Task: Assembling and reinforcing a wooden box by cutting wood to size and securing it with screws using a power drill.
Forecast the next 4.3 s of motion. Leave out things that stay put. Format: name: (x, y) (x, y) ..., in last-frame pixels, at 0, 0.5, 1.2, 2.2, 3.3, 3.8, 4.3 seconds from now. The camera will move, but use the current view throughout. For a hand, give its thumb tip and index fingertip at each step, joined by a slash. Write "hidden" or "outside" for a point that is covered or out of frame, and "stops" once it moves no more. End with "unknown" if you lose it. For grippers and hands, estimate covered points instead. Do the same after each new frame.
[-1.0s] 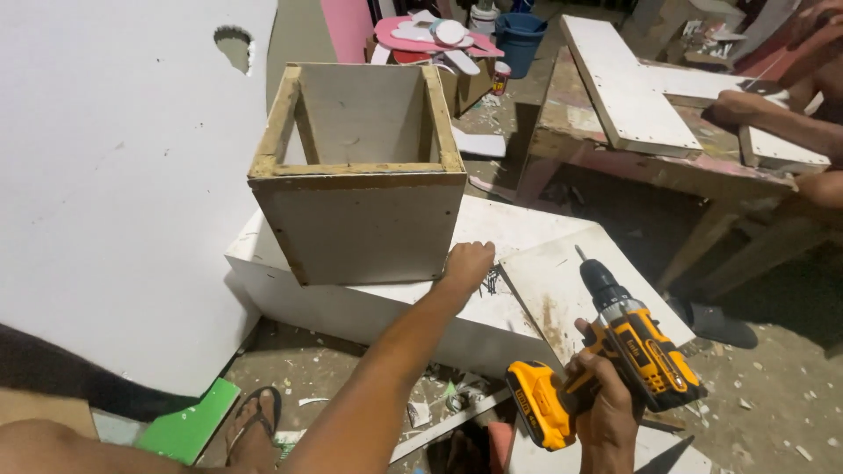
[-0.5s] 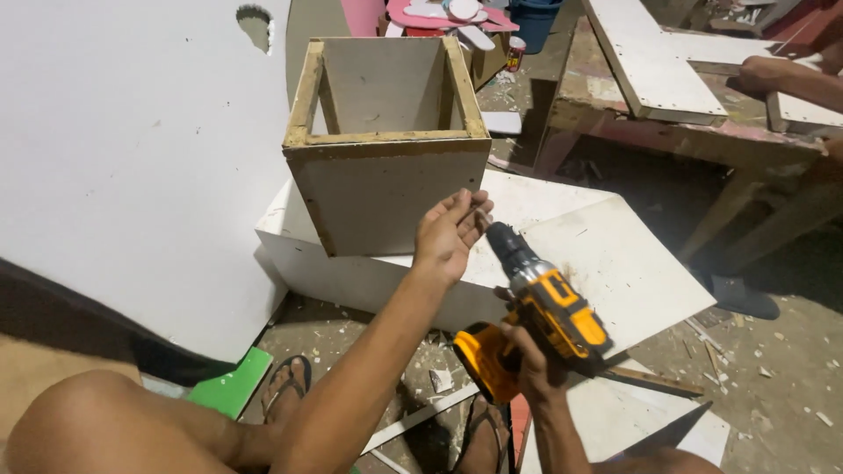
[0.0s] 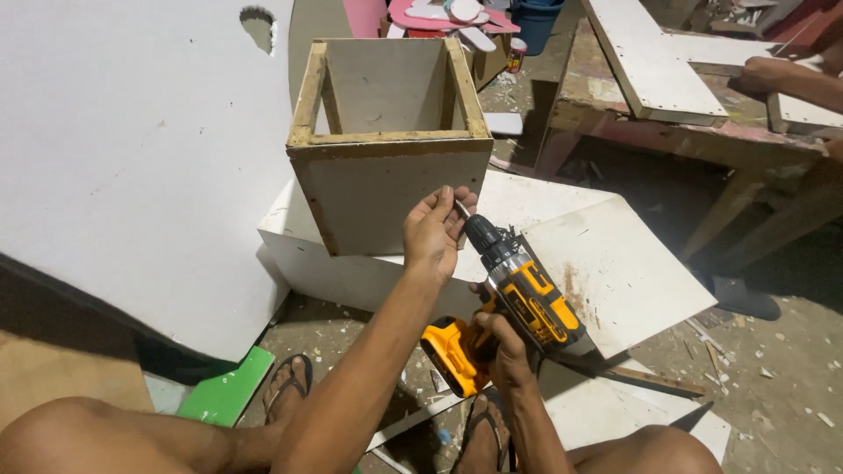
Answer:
yellow and black cordless drill: (523, 292) (502, 295) (451, 254) (463, 253) stops
small black screw: (458, 204) (456, 196) (426, 165) hidden (443, 171) stops
left hand: (449, 191)/(451, 191) (448, 180)/(452, 181) (422, 159)/(432, 158) (445, 161)/(448, 171) (440, 163)/(444, 165) (437, 159)/(441, 166) (430, 154)/(435, 163)
right hand: (480, 317)/(473, 291) (460, 313)/(470, 311) (422, 258)/(434, 267) (431, 266)/(447, 261) (433, 271)/(455, 252) (433, 275)/(457, 262) (431, 269)/(453, 255)

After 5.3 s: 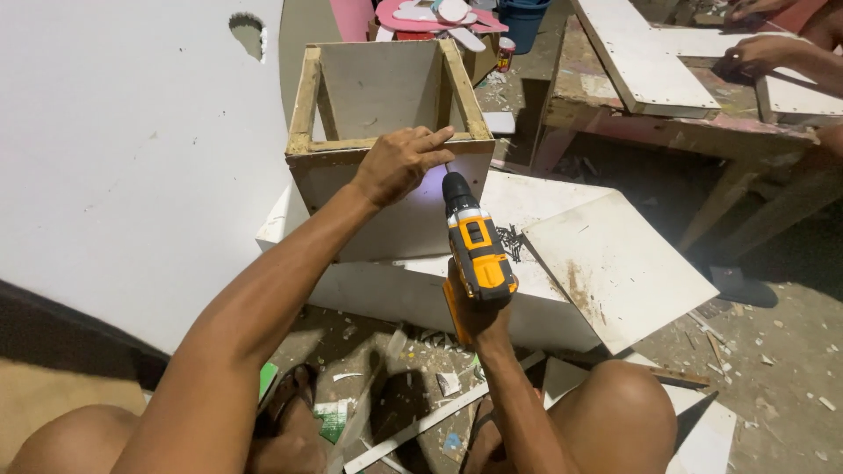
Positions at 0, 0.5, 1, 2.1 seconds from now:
yellow and black cordless drill: (476, 246) (471, 248) (471, 251) (459, 237)
left hand: (433, 154)/(442, 163) (429, 129)/(418, 133) (436, 123)/(421, 157) (431, 121)/(418, 155)
right hand: (451, 262)/(469, 255) (443, 258)/(459, 260) (448, 271)/(461, 275) (460, 254)/(467, 230)

